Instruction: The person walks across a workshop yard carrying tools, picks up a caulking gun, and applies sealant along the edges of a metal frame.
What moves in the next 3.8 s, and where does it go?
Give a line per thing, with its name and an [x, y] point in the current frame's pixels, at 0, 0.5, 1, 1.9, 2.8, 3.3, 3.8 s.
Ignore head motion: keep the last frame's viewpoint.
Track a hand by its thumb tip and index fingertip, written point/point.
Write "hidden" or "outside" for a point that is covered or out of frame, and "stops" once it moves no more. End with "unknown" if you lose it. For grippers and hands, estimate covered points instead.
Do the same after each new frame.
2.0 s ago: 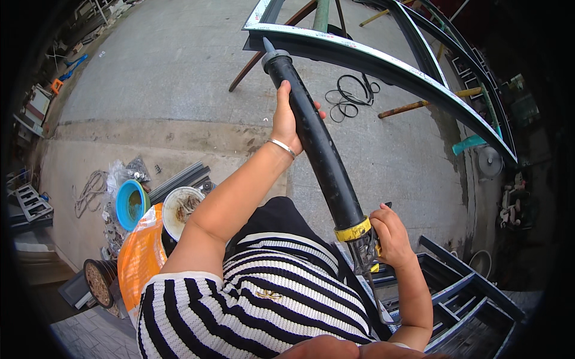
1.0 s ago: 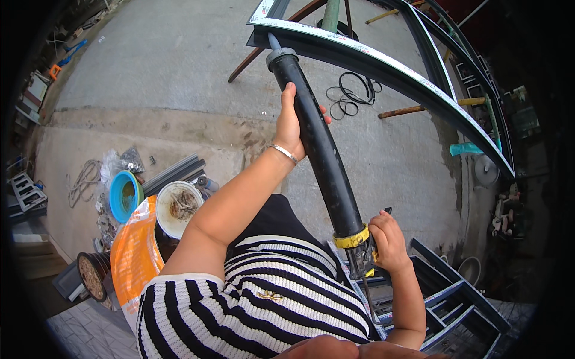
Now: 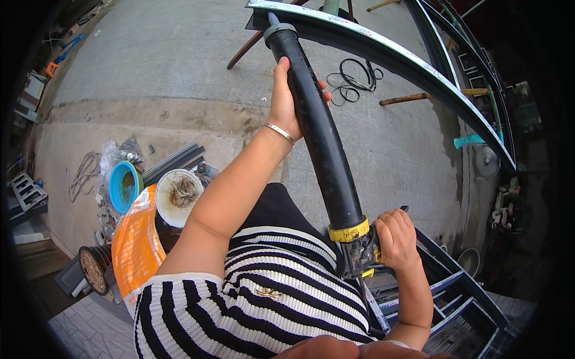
black caulking gun with yellow collar: [325, 146] [329, 157] [331, 171] [331, 177] stops
left hand: [279, 56]/[313, 77] [283, 66]/[317, 86] [289, 81]/[321, 101] [288, 91]/[321, 107] [295, 97]/[327, 113] stops
right hand: [376, 237]/[378, 222] [375, 242]/[376, 227] [371, 251]/[373, 237] [374, 253]/[375, 239] stops

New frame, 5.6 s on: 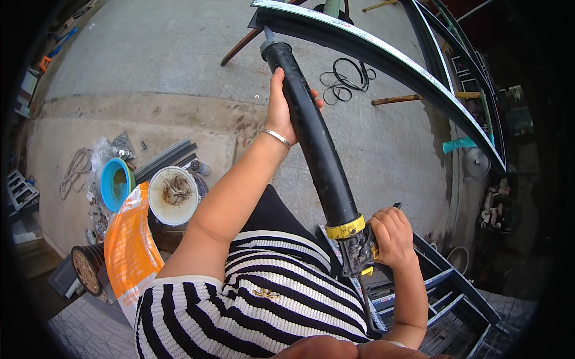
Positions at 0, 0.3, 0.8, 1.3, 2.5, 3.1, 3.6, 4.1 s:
black caulking gun with yellow collar: [319, 150] [318, 149] [325, 150] [321, 149] [349, 210] [427, 219] [433, 199] [437, 199]
left hand: [280, 69]/[310, 88] [275, 66]/[305, 84] [283, 61]/[315, 81] [277, 54]/[309, 73] [333, 107]/[344, 135] [449, 179]/[435, 177] [448, 158]/[435, 159] [451, 160]/[440, 161]
right hand: [371, 238]/[373, 221] [369, 234]/[371, 219] [368, 239]/[373, 223] [367, 237]/[370, 220] [364, 269]/[371, 254] [389, 277]/[386, 266] [407, 261]/[401, 252] [410, 265]/[402, 257]

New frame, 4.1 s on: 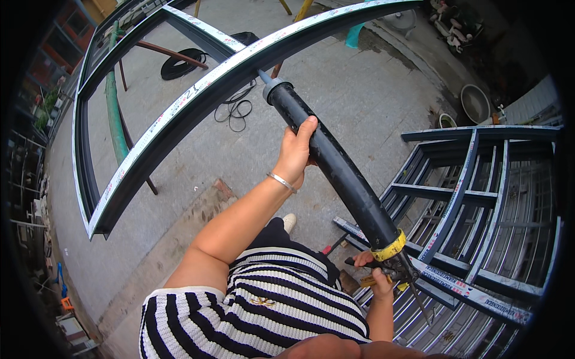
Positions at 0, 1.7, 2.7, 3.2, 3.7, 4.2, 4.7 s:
black caulking gun with yellow collar: [346, 176] [346, 181] [343, 178] [346, 179] [349, 176] [350, 173] [387, 152]
left hand: [314, 117]/[312, 126] [311, 114]/[307, 122] [319, 116]/[309, 122] [320, 117]/[313, 126] [322, 115]/[313, 123] [318, 116]/[314, 125] [320, 91]/[333, 104]
right hand: [375, 272]/[368, 259] [371, 273]/[361, 261] [367, 253]/[352, 249] [372, 254]/[357, 249] [374, 253]/[359, 248] [380, 258]/[369, 250] [438, 247]/[428, 236]

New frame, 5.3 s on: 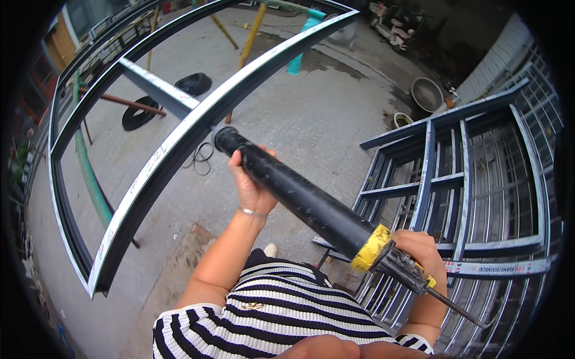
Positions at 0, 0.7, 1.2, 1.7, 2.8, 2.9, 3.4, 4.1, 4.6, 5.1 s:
black caulking gun with yellow collar: [309, 205] [342, 190] [387, 127] [396, 72] [388, 54] stops
left hand: [234, 151]/[264, 151] [297, 147]/[306, 157] [368, 90]/[370, 102] [383, 51]/[383, 60] [376, 38]/[373, 46] stops
right hand: [389, 263]/[390, 249] [386, 248]/[374, 241] [407, 185]/[398, 180] [416, 111]/[408, 109] [413, 80]/[406, 80] stops

